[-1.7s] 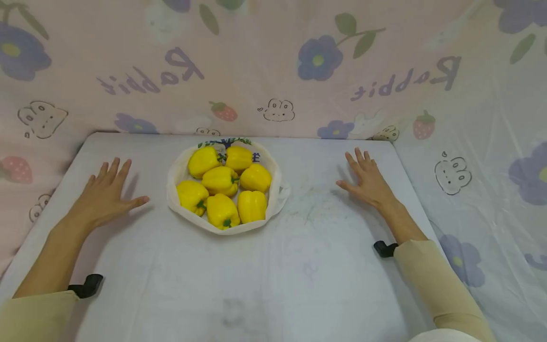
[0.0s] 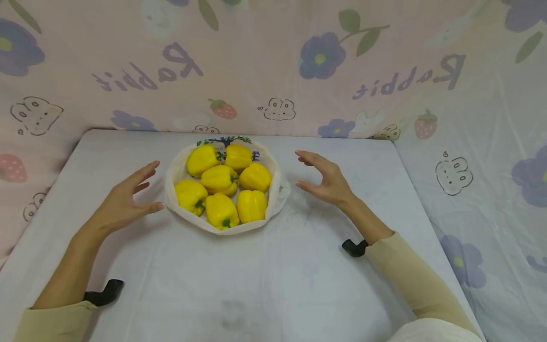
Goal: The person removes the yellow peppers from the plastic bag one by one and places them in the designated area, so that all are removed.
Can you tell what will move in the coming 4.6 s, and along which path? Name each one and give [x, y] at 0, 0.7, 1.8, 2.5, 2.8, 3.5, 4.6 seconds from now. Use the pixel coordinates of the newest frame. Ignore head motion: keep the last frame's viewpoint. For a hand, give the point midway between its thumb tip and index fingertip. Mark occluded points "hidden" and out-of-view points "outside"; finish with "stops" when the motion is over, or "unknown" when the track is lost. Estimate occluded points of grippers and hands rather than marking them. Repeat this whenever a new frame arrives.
yellow bell pepper: [256, 177] [256, 177] [255, 177] [255, 176] [255, 177] [261, 170] [283, 140]
left hand: [160, 186] [177, 185] [185, 185] stops
right hand: [300, 169] [276, 172] [257, 175] [255, 176] [256, 177] [263, 168] [285, 138]

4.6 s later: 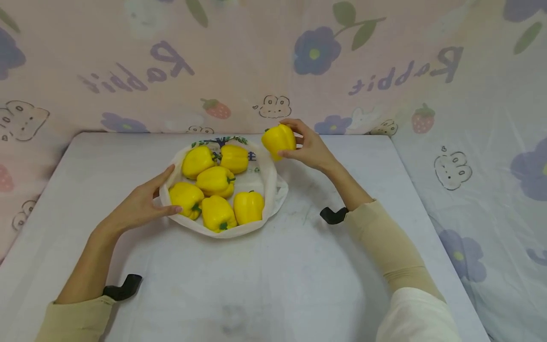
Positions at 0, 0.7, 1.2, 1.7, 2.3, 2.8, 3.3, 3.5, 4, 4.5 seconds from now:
yellow bell pepper: [279, 140] [297, 132] [298, 134] [300, 137] stops
right hand: [281, 138] [299, 129] [300, 131] [302, 131] [306, 130] [311, 126] [308, 127] [304, 131] [299, 141] [292, 155]

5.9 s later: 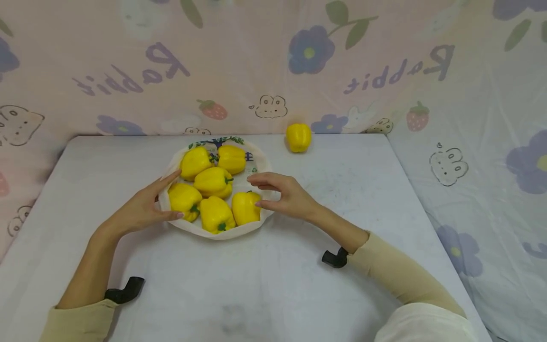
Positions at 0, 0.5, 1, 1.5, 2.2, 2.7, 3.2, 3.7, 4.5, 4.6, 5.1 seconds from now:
yellow bell pepper: [246, 208] [246, 208] [246, 207] [245, 209] [246, 196] [255, 183] [267, 164] [283, 146] [308, 127] [310, 125] [320, 123]
right hand: [255, 193] [248, 203] [241, 207] [239, 208] [241, 195] [251, 181] [266, 162] [283, 143] [309, 125] [312, 124] [325, 120]

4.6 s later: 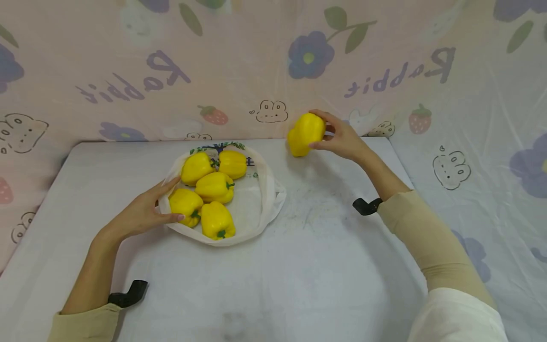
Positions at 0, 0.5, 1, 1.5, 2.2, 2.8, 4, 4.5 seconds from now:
yellow bell pepper: [310, 129] [321, 127] [326, 132] [326, 140] stops
right hand: [312, 128] [325, 124] [331, 128] [330, 136] [327, 136] [329, 135] [312, 130] [293, 135]

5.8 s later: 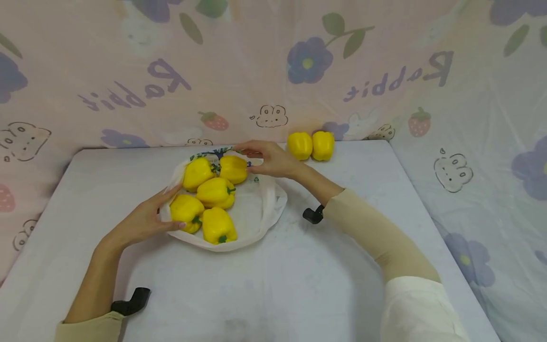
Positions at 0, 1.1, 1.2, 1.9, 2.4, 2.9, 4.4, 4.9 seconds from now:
yellow bell pepper: [233, 169] [234, 173] [234, 172] [236, 171] [238, 162] [254, 147] [317, 128] [334, 128]
right hand: [242, 160] [233, 171] [234, 171] [236, 172] [240, 161] [256, 145] [322, 124] [337, 123]

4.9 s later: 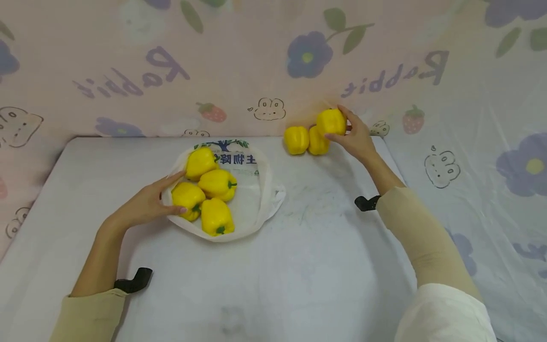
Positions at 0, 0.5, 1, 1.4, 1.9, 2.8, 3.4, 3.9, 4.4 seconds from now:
yellow bell pepper: [332, 123] [338, 126] [342, 131] [343, 139] [341, 142] stops
right hand: [335, 118] [343, 121] [348, 125] [349, 133] [347, 136] [348, 129] [327, 137] [304, 148] [279, 157]

